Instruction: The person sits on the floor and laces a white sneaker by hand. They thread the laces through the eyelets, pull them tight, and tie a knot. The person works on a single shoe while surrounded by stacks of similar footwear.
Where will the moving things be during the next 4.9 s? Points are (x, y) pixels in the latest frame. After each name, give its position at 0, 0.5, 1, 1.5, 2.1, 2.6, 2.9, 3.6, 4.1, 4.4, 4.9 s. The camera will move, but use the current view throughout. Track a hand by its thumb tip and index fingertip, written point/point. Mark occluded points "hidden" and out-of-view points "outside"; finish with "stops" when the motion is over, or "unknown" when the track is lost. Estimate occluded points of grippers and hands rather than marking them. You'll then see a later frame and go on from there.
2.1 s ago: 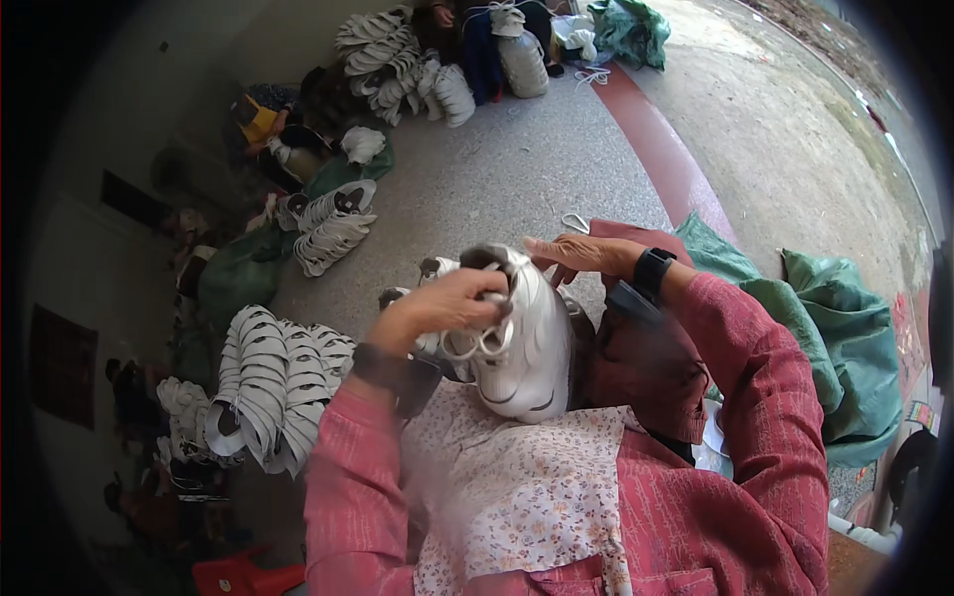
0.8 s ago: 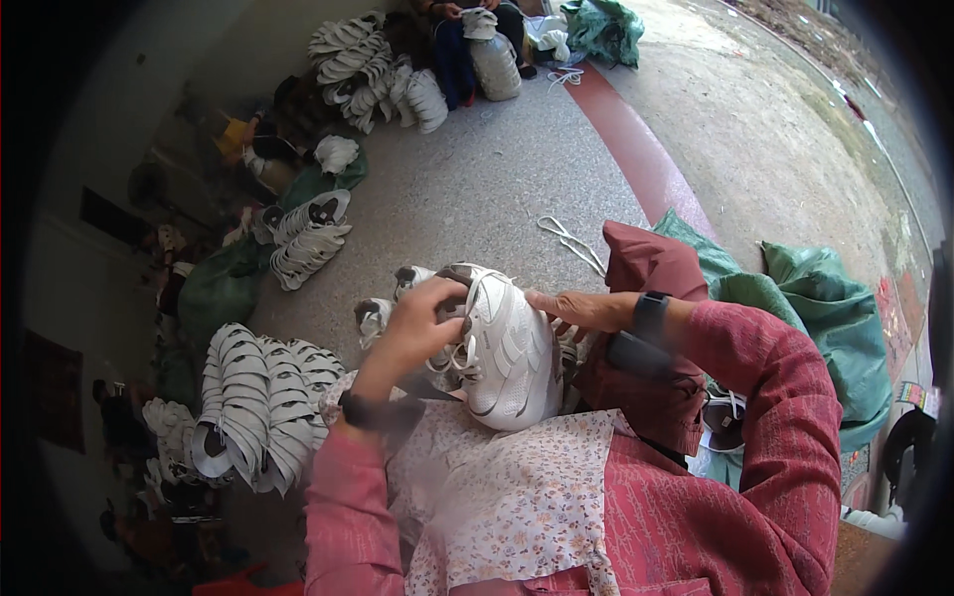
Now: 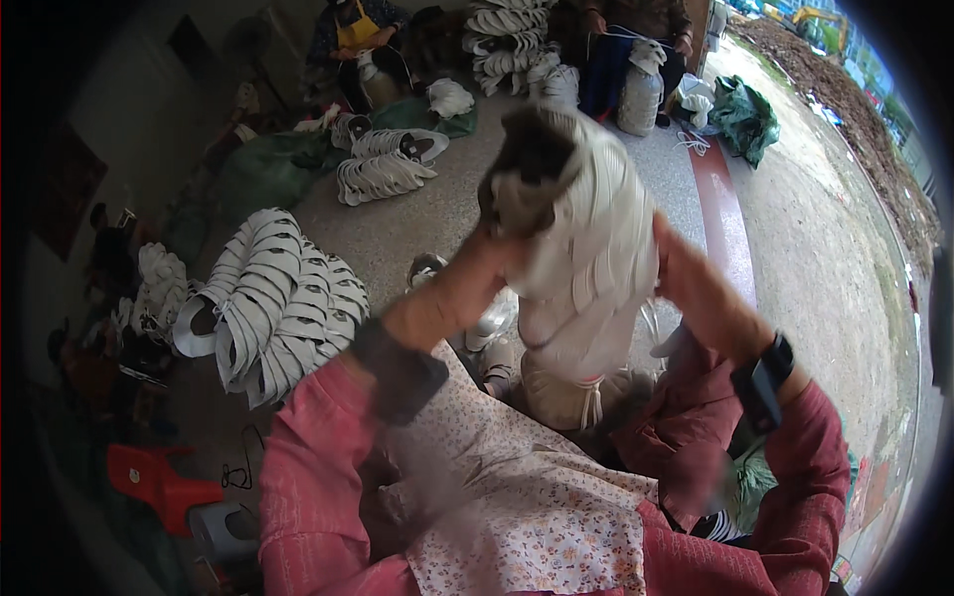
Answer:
stack of laced white sneaker uppers: (574, 238) (570, 212) (552, 286) (549, 266) stops
stack of white sneaker uppers: hidden hidden hidden (737, 456) (696, 519) (692, 506) (697, 505) (703, 514) (696, 507) (681, 507) (661, 538)
white shoelace: hidden hidden hidden (714, 463) (714, 463) (714, 463) (714, 463) (657, 504) (657, 542) (657, 542) hidden
left hand: (536, 229)/(548, 221) (558, 192)/(558, 194) (537, 303)/(522, 300) (529, 304)/(520, 315) (501, 358)/(499, 362) (485, 377)/(484, 375) (485, 383)/(484, 379) (465, 391)/(466, 389) (476, 380)/(478, 376) (473, 383)/(474, 381) (478, 391)/(478, 385)
right hand: (666, 220)/(615, 229) (603, 183)/(591, 203) (586, 277)/(591, 280) (790, 348)/(779, 356) (688, 545)/(719, 545) (713, 521)/(735, 523) (718, 503)/(727, 492) (659, 512)/(662, 508) (698, 532)/(707, 533) (699, 522)/(708, 536) (689, 557)/(707, 546)

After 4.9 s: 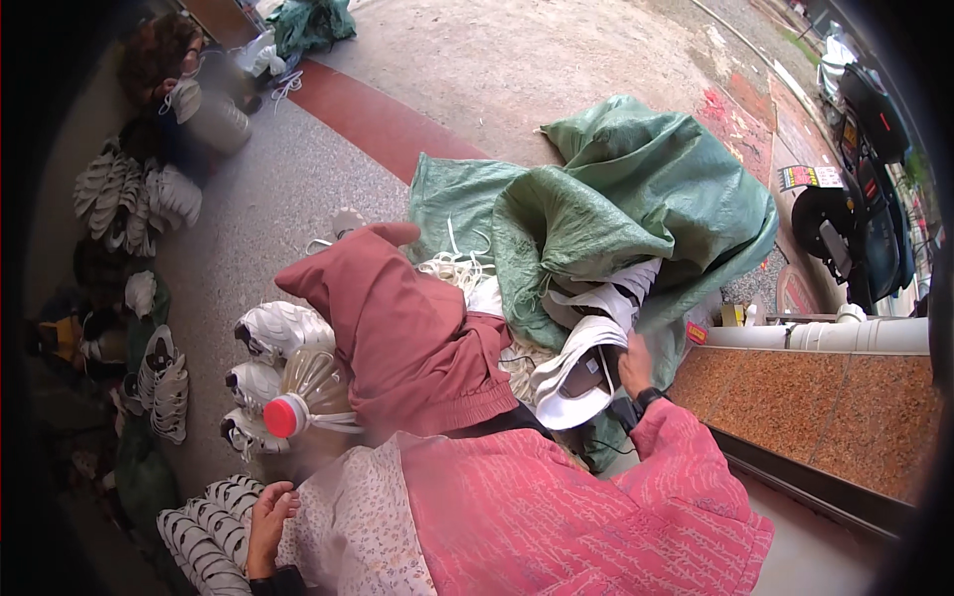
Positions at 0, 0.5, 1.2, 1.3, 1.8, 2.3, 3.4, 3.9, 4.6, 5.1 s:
stack of white sneaker uppers: (578, 372) (618, 274) (211, 444) (233, 440) (286, 405) (291, 426) (302, 406) (295, 418) stops
left hand: (287, 495)/(290, 486) (260, 475)/(261, 460) (173, 496)/(189, 440) (195, 488)/(201, 436) (265, 443)/(240, 426) (265, 462)/(254, 440) (250, 402)/(238, 386) (246, 405)/(238, 384) (243, 405)/(245, 388) (280, 405)/(246, 379)
right hand: (628, 351)/(631, 326) (669, 250)/(674, 200) (186, 397)/(157, 364) (211, 394)/(188, 369) (273, 351)/(278, 342) (235, 404)/(223, 378) (250, 370)/(245, 357) (263, 357)/(260, 332) (388, 445)/(385, 443) (472, 261)/(465, 252)

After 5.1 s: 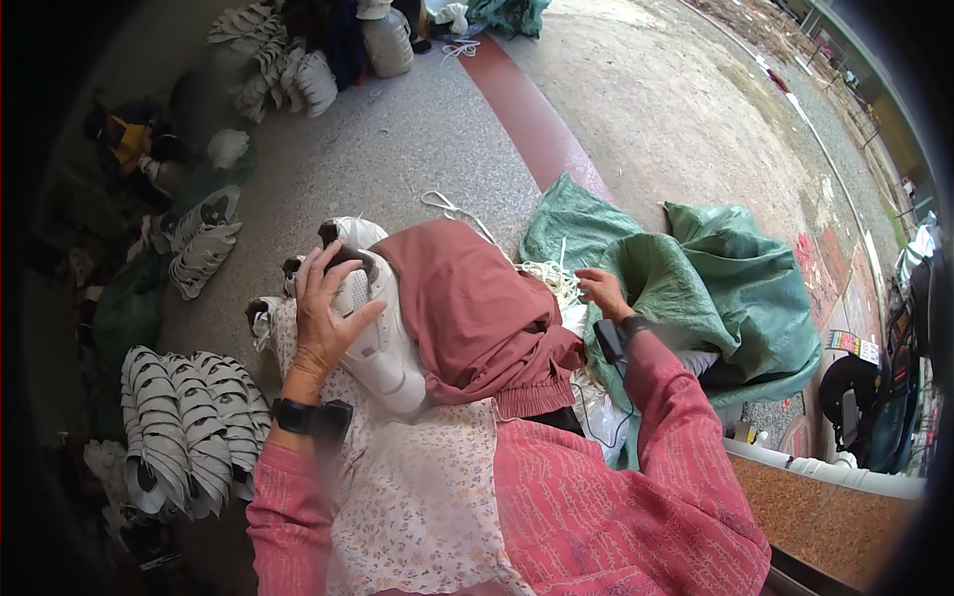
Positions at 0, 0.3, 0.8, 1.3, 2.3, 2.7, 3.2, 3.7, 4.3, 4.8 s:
bundle of white shoelaces: (552, 282) (540, 271) (561, 291) (670, 229) (583, 289) stops
flat white shoelace: hidden hidden hidden hidden (628, 311) (704, 177) (421, 301) (358, 363) (406, 383) (412, 352)
left hand: (381, 306)/(358, 264) (377, 308)/(359, 271) (382, 302)/(361, 271) (374, 299)/(359, 270) (372, 301)/(358, 271) (383, 315)/(367, 250) (280, 451)/(308, 460) (163, 450)/(178, 464) (153, 420)/(161, 409) (302, 289)/(297, 263)
right hand: (579, 282)/(574, 272) (539, 283)/(532, 261) (562, 298)/(565, 299) (690, 228)/(679, 218) (640, 309)/(638, 311) (789, 214)/(771, 188) (677, 131)/(656, 115) (629, 224)/(636, 235) (763, 244)/(760, 242) (510, 175)/(497, 164)

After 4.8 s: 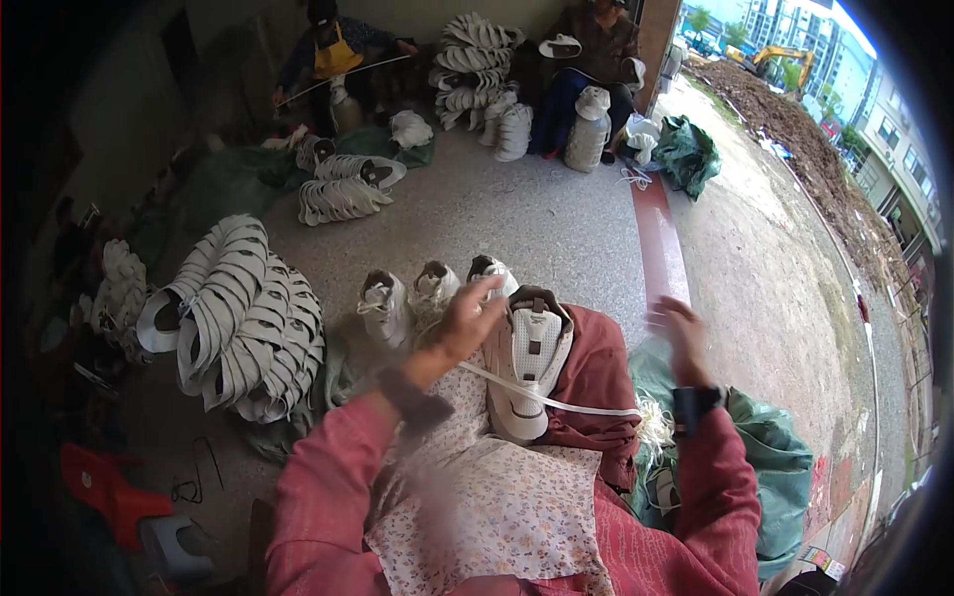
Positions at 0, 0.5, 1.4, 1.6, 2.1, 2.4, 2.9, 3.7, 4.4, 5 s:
left hand: (502, 299)/(501, 277) (536, 305)/(521, 273) (407, 282)/(415, 272) (381, 292)/(388, 282) (520, 374)/(530, 361) (525, 381)/(531, 371) (520, 384)/(529, 372) (519, 385)/(529, 373) (520, 385)/(527, 373) (518, 386)/(522, 375)
right hand: (666, 313)/(660, 300) (541, 275)/(541, 299) (654, 301)/(651, 298) (698, 328)/(699, 320) (580, 370)/(579, 351) (565, 384)/(560, 377) (556, 383)/(554, 375) (554, 391)/(550, 382) (553, 388)/(548, 377) (547, 385)/(547, 379)

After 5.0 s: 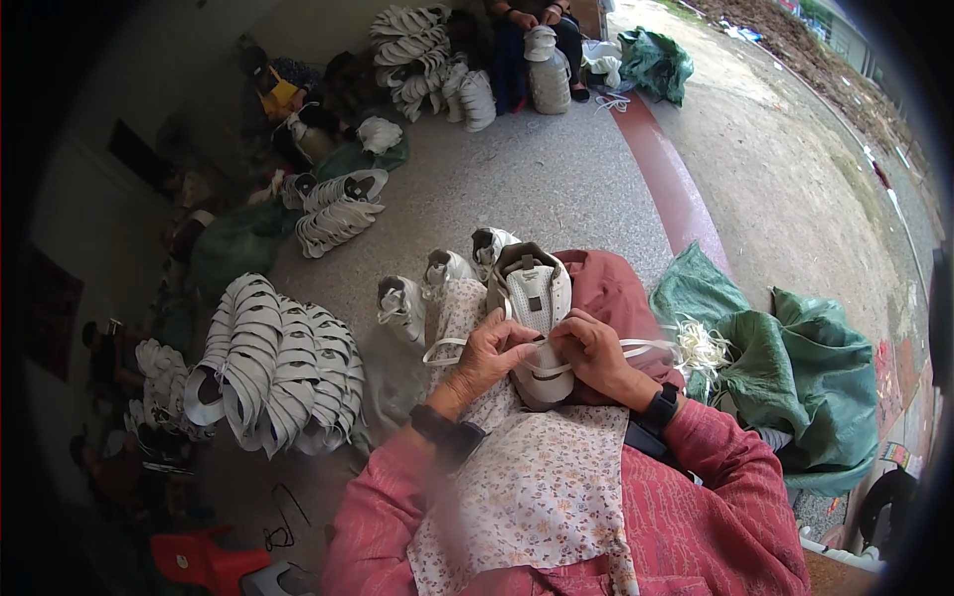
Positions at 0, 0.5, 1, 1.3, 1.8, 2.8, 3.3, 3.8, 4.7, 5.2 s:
flat white shoelace: (546, 368) (546, 362) (545, 362) (547, 362) (540, 357) (534, 337) (542, 335) (541, 333) (554, 337) (555, 336)
left hand: (533, 351)/(534, 339) (533, 351)/(534, 339) (535, 351)/(533, 332) (536, 350)/(533, 336) (532, 349)/(530, 337) (330, 331)/(338, 323) (280, 421)/(279, 422) (254, 436)/(257, 438) (542, 331)/(545, 322) (548, 332)/(551, 328)
right hand: (561, 343)/(557, 337) (561, 342)/(556, 333) (562, 337)/(558, 328) (566, 343)/(561, 331) (553, 341)/(548, 332) (773, 308)/(779, 293) (810, 335)/(805, 321) (790, 346)/(791, 338) (582, 332)/(580, 331) (575, 340)/(576, 342)

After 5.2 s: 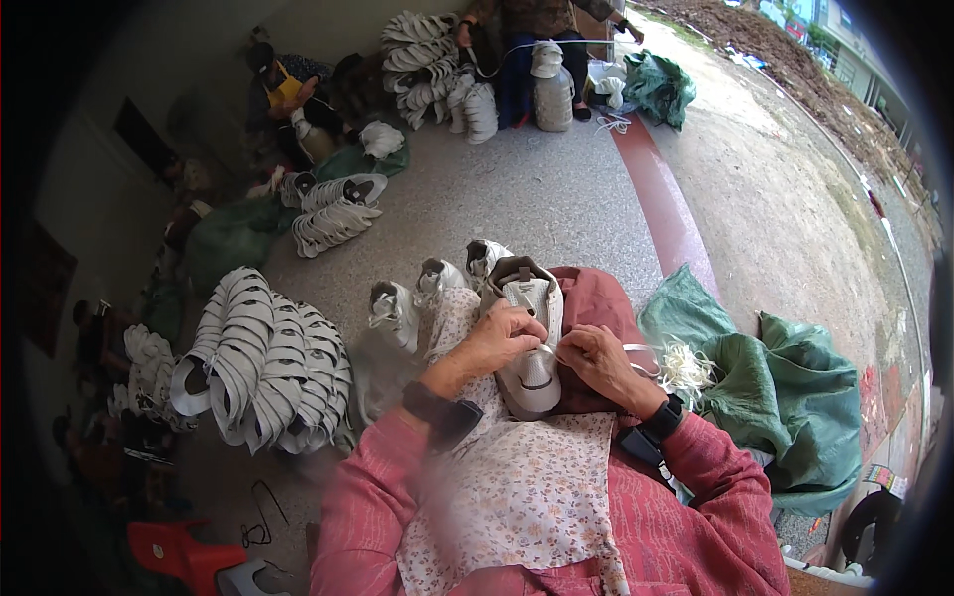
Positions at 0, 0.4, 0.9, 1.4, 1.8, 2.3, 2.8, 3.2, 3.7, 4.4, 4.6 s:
flat white shoelace: (544, 349) (543, 349) (550, 348) (544, 346) (506, 345) (497, 359) (542, 347) (540, 349) (544, 348) (519, 354) (518, 354)
left hand: (538, 344)/(541, 340) (538, 347)/(543, 341) (542, 340)/(547, 332) (535, 322)/(535, 321) (295, 309)/(298, 302) (231, 375)/(233, 361) (497, 342)/(495, 338) (506, 358)/(499, 359) (511, 351)/(505, 347) (506, 358)/(511, 336) (508, 353)/(509, 339)
right hand: (564, 353)/(565, 355) (555, 354)/(555, 347) (564, 345)/(553, 329) (555, 339)/(563, 327) (549, 344)/(548, 330) (525, 350)/(523, 343) (717, 306)/(703, 305) (696, 316)/(681, 313) (652, 318)/(652, 290) (526, 346)/(523, 344) (526, 344)/(523, 342)

